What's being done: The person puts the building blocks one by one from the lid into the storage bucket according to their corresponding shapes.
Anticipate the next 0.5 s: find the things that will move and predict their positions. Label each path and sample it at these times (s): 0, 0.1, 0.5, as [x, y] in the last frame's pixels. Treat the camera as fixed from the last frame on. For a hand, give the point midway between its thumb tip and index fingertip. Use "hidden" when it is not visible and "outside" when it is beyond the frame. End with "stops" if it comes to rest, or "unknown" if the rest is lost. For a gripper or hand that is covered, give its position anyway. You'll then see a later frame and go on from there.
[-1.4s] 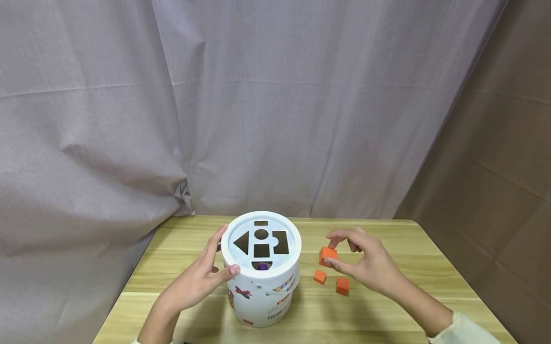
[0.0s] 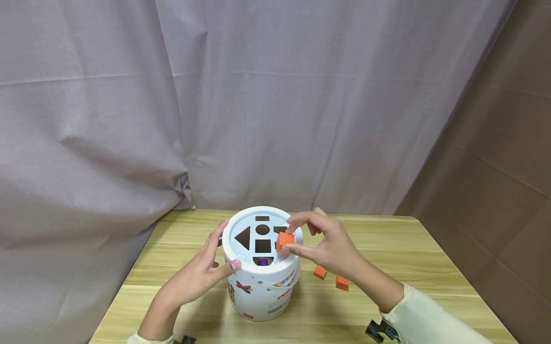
orange cube block: [285, 243] [283, 242] [274, 244]
right hand: [296, 236] [293, 236] [284, 238]

